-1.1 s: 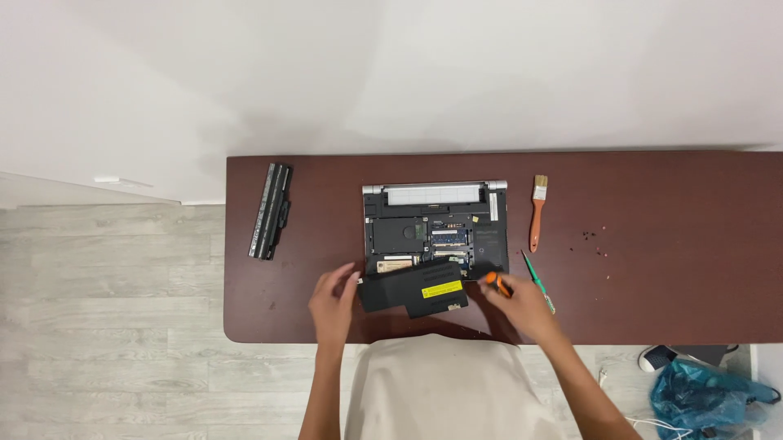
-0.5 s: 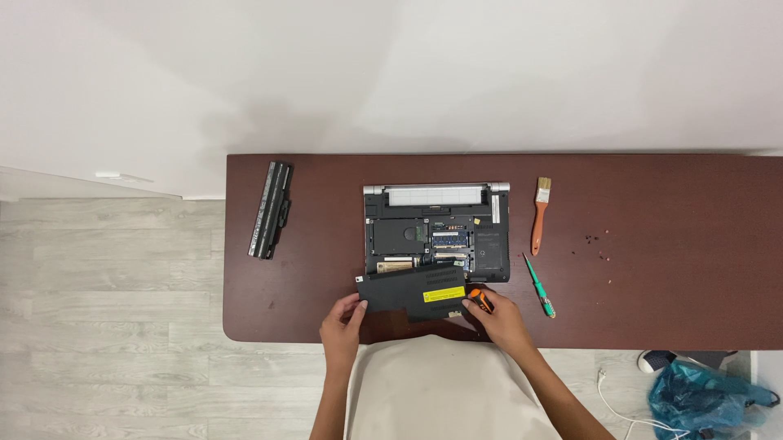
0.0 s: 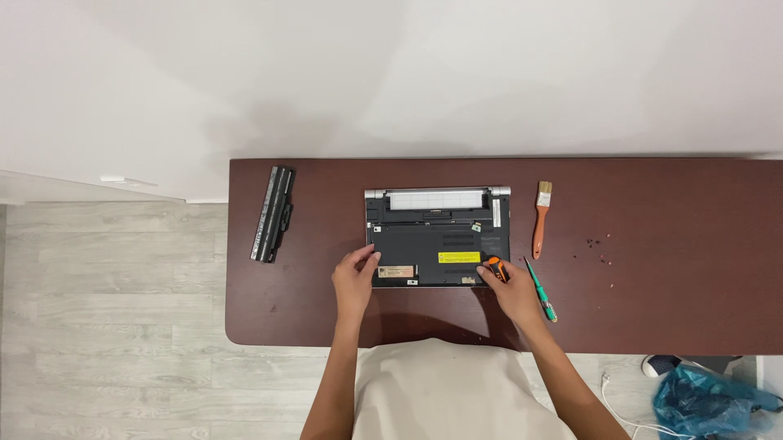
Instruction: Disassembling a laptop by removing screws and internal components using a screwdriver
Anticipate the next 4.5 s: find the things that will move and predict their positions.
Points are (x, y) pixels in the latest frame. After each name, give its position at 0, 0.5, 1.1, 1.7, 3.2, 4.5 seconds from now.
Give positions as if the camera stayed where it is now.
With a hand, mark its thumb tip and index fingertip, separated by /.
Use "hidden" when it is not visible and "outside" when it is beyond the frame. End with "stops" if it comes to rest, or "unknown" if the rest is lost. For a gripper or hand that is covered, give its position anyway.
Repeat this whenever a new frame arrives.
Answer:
orange and black screwdriver: (498, 269) (494, 263) (493, 261) (492, 255) (472, 213) (516, 229)
left hand: (376, 255)/(372, 247) (372, 251)/(366, 239) (379, 254)/(374, 236) (431, 255)/(423, 224) (433, 260)/(420, 224) (439, 277)/(425, 228)
right hand: (481, 273)/(485, 270) (476, 267)/(481, 263) (472, 264)/(478, 261) (472, 260)/(477, 264) (454, 216)/(453, 207) (496, 223)/(495, 236)

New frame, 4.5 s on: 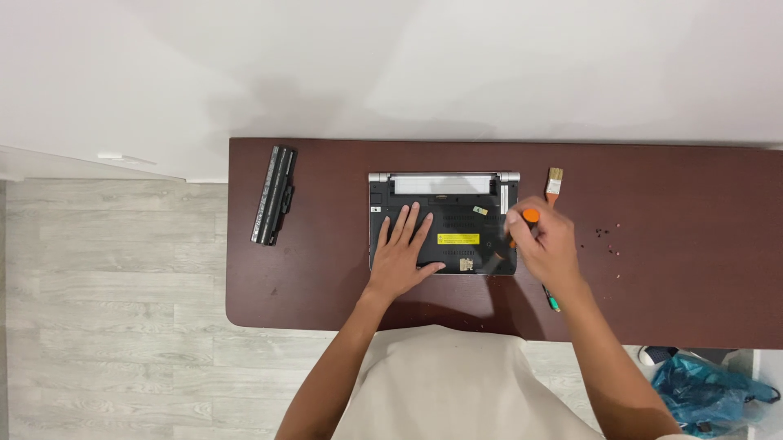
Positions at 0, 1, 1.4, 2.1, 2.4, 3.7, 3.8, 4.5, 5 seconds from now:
orange and black screwdriver: (529, 220) (502, 246) (501, 250) (498, 253) (500, 254) (498, 245) (491, 244) (483, 251) (488, 255)
left hand: (445, 266)/(432, 215) (441, 266)/(408, 219) (441, 265)/(410, 220) (440, 265)/(411, 223) (441, 265)/(409, 222) (432, 260)/(420, 216) (432, 262)/(425, 213) (457, 248)/(434, 208) (457, 249)/(429, 209)
right hand: (507, 213)/(506, 226) (481, 259)/(487, 250) (480, 268)/(486, 253) (483, 267)/(486, 254) (482, 268)/(486, 255) (474, 254)/(474, 214) (468, 255)/(467, 211) (462, 259)/(461, 212) (463, 259)/(476, 208)

